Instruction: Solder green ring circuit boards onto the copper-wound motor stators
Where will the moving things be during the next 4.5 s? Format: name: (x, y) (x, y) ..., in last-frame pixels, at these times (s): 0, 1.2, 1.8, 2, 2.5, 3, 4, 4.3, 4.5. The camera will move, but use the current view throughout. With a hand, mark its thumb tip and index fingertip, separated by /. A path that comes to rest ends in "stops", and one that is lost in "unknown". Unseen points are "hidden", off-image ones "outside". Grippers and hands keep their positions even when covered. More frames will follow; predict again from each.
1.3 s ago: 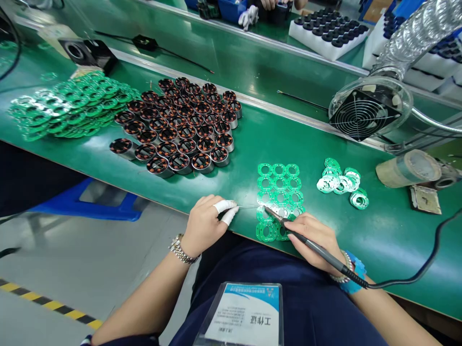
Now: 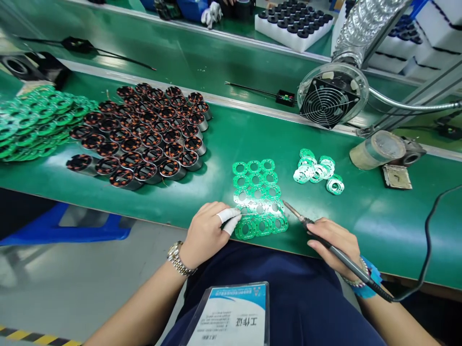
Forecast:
soldering iron: (334, 250) hidden (343, 160) (340, 160) (336, 176) (326, 205) (390, 189) (454, 202) outside
solder wire: (247, 211) (216, 193) (209, 193) (205, 191) (201, 188) (198, 187) (219, 188) (274, 197) (308, 203)
green ring circuit board panel: (258, 198) hidden (274, 145) (273, 145) (269, 158) (266, 183) (259, 196) stops
left hand: (238, 217)/(240, 214) (201, 204)/(205, 199) (194, 204)/(198, 199) (191, 203)/(194, 198) (187, 202)/(189, 197) (184, 201)/(186, 195) (204, 200)/(206, 198) (257, 203)/(261, 199) (293, 205)/(296, 201)

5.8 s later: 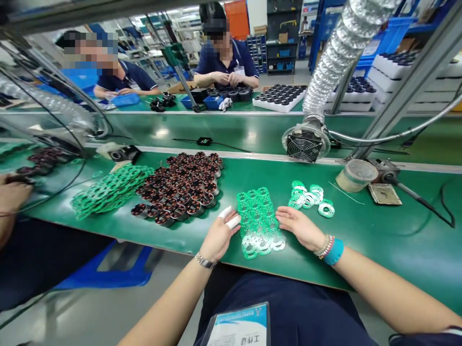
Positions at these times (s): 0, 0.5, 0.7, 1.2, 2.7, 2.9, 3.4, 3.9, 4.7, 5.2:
stack of green circuit board panels: (260, 225) (259, 198) (262, 201) (264, 190) (266, 182) (246, 184) (261, 197) (268, 212) stops
pile of green ring circuit boards: (310, 199) (310, 199) (310, 199) (310, 199) (310, 199) (310, 199) (310, 199) (303, 183) stops
left hand: (240, 215)/(236, 207) (247, 206)/(247, 194) (254, 212)/(252, 195) (263, 199)/(263, 195) (260, 186)/(262, 189) (252, 173)/(256, 178) (265, 185)/(267, 183) (274, 218)/(273, 213) (262, 218)/(261, 212) (283, 209)/(277, 209)
right hand: (278, 217)/(275, 210) (273, 204)/(270, 195) (271, 206)/(269, 201) (270, 194)/(273, 202) (264, 190)/(266, 196) (269, 183)/(268, 183) (277, 196)/(277, 180) (293, 194)/(292, 182) (286, 212)/(282, 207) (289, 207)/(287, 205)

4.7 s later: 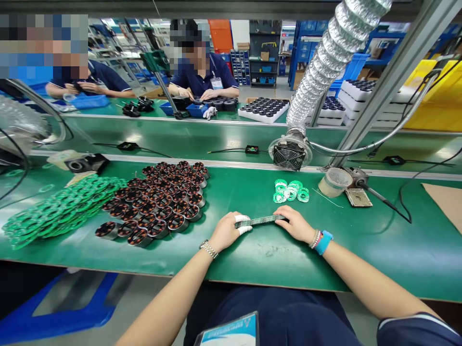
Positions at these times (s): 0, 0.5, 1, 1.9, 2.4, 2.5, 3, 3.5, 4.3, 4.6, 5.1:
stack of green circuit board panels: (259, 221) (257, 219) (255, 222) (257, 222) (262, 214) (256, 219) (257, 220) (256, 220) (248, 197) (247, 197) (255, 202)
left hand: (251, 228)/(251, 222) (272, 217)/(266, 217) (274, 221)/(270, 210) (266, 222)/(262, 218) (268, 215)/(262, 216) (269, 218)/(264, 215) (251, 227)/(253, 216) (258, 227)/(258, 213) (252, 195)/(251, 193) (253, 195)/(252, 194) (256, 206)/(258, 200)
right hand: (275, 221)/(271, 215) (278, 215)/(276, 213) (297, 198)/(294, 192) (269, 220)/(267, 216) (277, 211)/(276, 209) (281, 206)/(279, 202) (276, 206)/(272, 193) (263, 221)/(258, 213) (257, 193)/(256, 192) (262, 185)/(261, 181) (259, 205)/(259, 204)

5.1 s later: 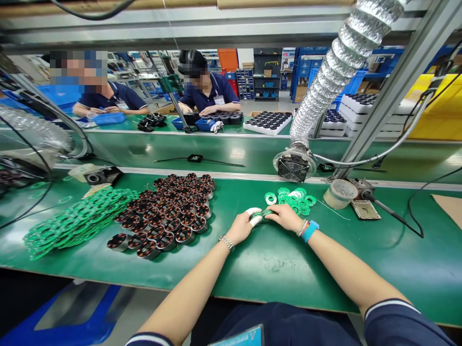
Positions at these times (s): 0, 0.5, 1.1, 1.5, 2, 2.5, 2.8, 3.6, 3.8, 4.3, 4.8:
soldering iron: (384, 207) (384, 207) (384, 207) (396, 211) (385, 221) (312, 219) (306, 216) (289, 265) (288, 263) (261, 250) (277, 259)
copper-wound motor stator: hidden hidden hidden hidden hidden hidden (198, 224) (242, 245) (241, 247) (241, 247) (246, 262)
green ring circuit board: hidden hidden hidden hidden hidden (299, 213) (299, 212) (279, 257) (278, 256) (256, 240) (266, 248)
left hand: (261, 218)/(263, 211) (258, 211)/(258, 208) (286, 213)/(285, 199) (289, 221)/(287, 202) unknown
right hand: (264, 217)/(264, 216) (270, 204)/(271, 202) (346, 208)/(347, 205) (388, 201)/(383, 203) (355, 208)/(353, 201) (305, 222)/(299, 211) (297, 217)/(294, 207) (281, 266)/(274, 252) (276, 264)/(271, 250) (253, 244)/(247, 242) (265, 256)/(259, 249)

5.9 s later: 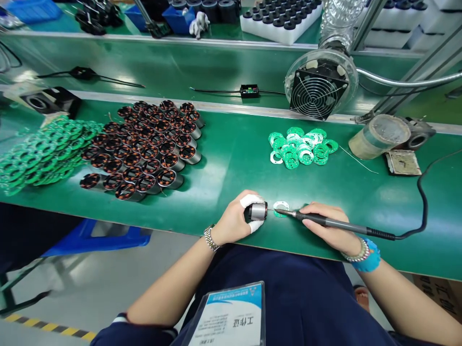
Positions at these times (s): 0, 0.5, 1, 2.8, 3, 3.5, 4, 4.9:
soldering iron: (331, 222) (331, 223) (331, 226) (307, 203) (302, 208) (280, 205) (282, 206) (295, 217)
green ring circuit board: (281, 209) (281, 209) (281, 209) (286, 198) (284, 198) (265, 209) stops
left hand: (261, 219)/(264, 205) (261, 219)/(264, 205) (262, 219)/(264, 206) (275, 224)/(266, 203) (269, 221)/(264, 202) (266, 224)/(262, 202) (253, 209)/(255, 207) (257, 208)/(254, 209)
right hand: (305, 220)/(299, 216) (304, 220)/(298, 216) (304, 221)/(298, 219) (282, 209)/(283, 190) (276, 209)/(280, 185) (261, 222)/(261, 200) (266, 224)/(263, 200) (274, 210)/(269, 209)

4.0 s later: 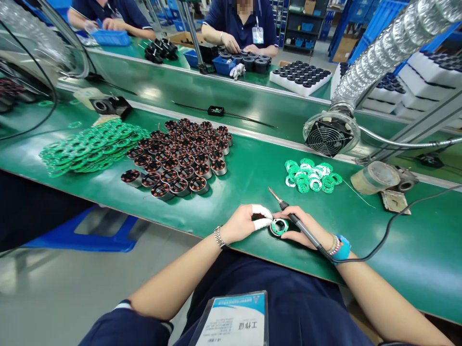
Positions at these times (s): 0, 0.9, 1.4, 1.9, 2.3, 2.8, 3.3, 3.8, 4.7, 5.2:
soldering iron: (297, 223) (311, 233) (332, 241) (324, 238) (299, 234) (300, 234) (300, 235) (300, 236) (334, 251) (302, 231)
left hand: (272, 223)/(272, 222) (276, 223)/(271, 223) (274, 223)/(272, 225) (273, 222)/(272, 224) (274, 233)/(270, 226) (274, 234)/(278, 233) (279, 225)/(273, 224) (278, 225)/(273, 225) (277, 224)/(273, 225) (274, 231)/(273, 226)
right hand: (282, 238)/(281, 215) (292, 225)/(288, 223) (303, 235)/(296, 230) (299, 228)/(291, 221) (282, 234)/(282, 218) (283, 234)/(284, 218) (283, 233)/(284, 218) (283, 234)/(284, 218) (306, 241)/(298, 232) (284, 231)/(285, 215)

